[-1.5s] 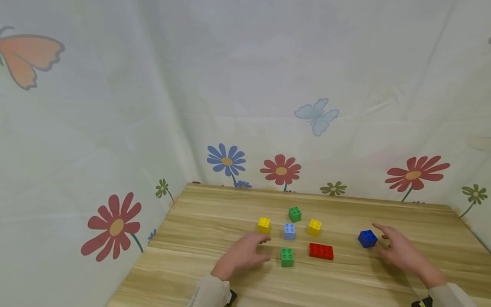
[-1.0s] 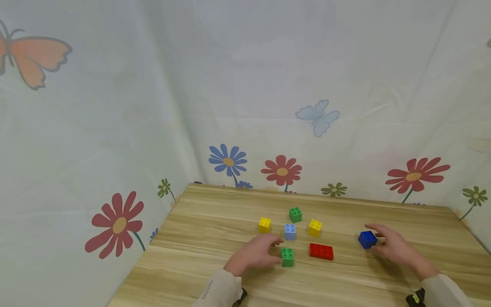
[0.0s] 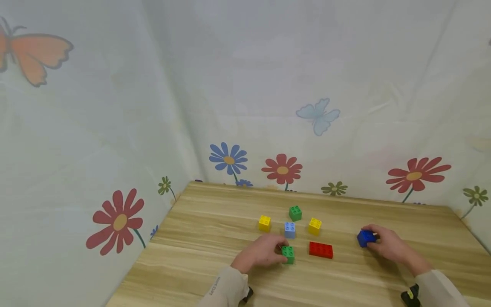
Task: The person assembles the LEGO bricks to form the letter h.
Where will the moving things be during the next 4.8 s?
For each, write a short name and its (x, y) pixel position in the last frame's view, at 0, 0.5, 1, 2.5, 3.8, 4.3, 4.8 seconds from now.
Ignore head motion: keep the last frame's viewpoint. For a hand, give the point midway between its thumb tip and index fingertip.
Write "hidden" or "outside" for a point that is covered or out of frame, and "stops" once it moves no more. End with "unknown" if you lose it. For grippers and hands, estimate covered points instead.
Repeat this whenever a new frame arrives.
dark blue square brick: (366, 238) (359, 240) (349, 242) (311, 246) (292, 248) stops
right hand: (356, 235) (348, 237) (337, 239) (301, 243) (282, 244) stops

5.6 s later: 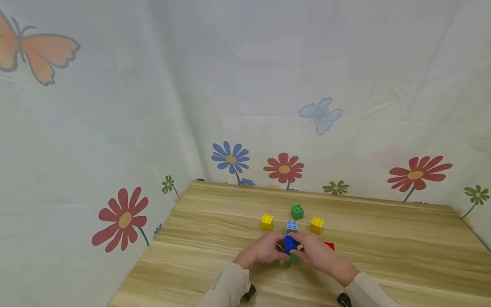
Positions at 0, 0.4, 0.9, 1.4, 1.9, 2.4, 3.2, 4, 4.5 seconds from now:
green square brick: (292, 258) (292, 258) (291, 258) (292, 258) (291, 259) (292, 259) (273, 252) (254, 237) (251, 230)
dark blue square brick: (291, 245) (291, 245) (292, 245) (292, 245) (291, 245) (292, 245) (271, 239) (250, 226) (248, 219)
left hand: (285, 250) (285, 249) (284, 250) (284, 251) (284, 251) (285, 251) (266, 246) (247, 231) (244, 224)
right hand: (282, 241) (282, 241) (281, 242) (281, 242) (282, 242) (282, 242) (297, 239) (308, 236) (309, 237)

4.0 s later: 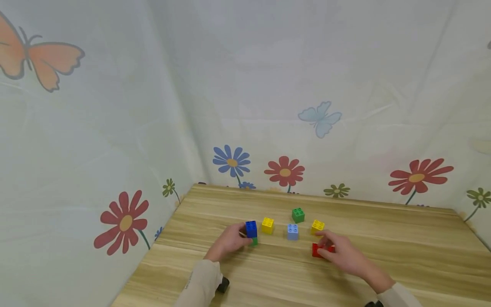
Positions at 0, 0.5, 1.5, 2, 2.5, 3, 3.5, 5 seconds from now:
green square brick: (254, 240) (252, 233) (248, 227) stops
dark blue square brick: (251, 229) (249, 222) (246, 217) stops
left hand: (248, 234) (244, 227) (238, 223) (239, 234) (255, 238) (265, 227) (266, 222) (266, 229)
right hand: (309, 239) (309, 240) (310, 240) (316, 237) (319, 233) (316, 228) (313, 224) (313, 226)

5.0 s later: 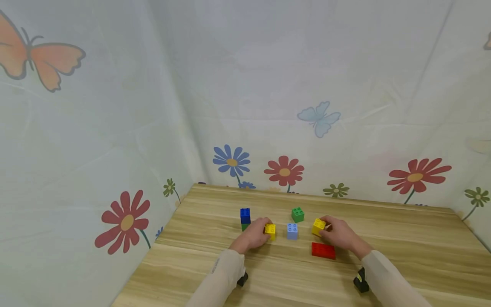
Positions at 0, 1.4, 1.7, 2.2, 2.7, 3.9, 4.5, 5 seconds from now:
yellow square brick: (270, 231) (274, 238) (274, 238) (277, 240) (283, 246) (289, 249) stops
yellow square brick: (318, 227) (293, 226) (286, 227) (283, 229) (286, 236) stops
left hand: (266, 229) (269, 236) (269, 236) (272, 238) (278, 243) (282, 244) stops
right hand: (312, 225) (285, 224) (280, 226) (277, 227) (280, 234) stops

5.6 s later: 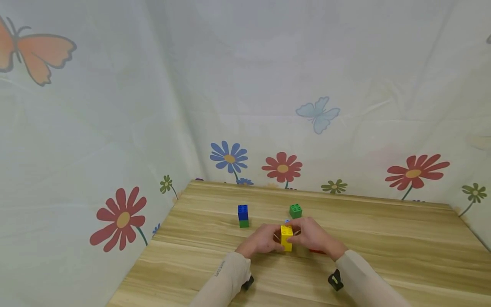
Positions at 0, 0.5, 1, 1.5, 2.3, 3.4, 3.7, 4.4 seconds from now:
left hand: (281, 239) (280, 240) (280, 240) (280, 240) (280, 240) (249, 234) (239, 229) (233, 219)
right hand: (279, 231) (280, 231) (280, 230) (279, 231) (279, 231) (296, 233) (307, 234) (317, 242)

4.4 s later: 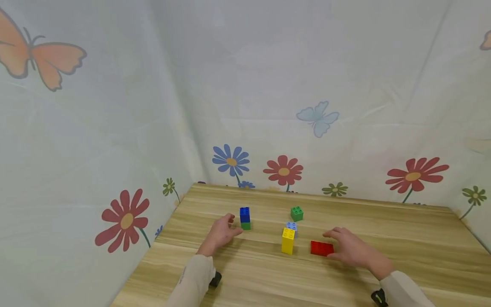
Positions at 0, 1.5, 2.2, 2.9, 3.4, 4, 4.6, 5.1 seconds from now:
green square brick: (245, 226) (247, 226) (248, 230) (256, 241) (266, 253) (275, 262) (285, 269) (291, 270)
dark blue square brick: (245, 215) (245, 215) (246, 219) (254, 229) (264, 239) (273, 249) (285, 256) (291, 256)
left hand: (234, 221) (240, 214) (241, 221) (250, 230) (259, 241) (268, 250) (279, 257) (285, 257)
right hand: (318, 244) (315, 247) (314, 248) (314, 248) (314, 247) (311, 245) (308, 243) (307, 241)

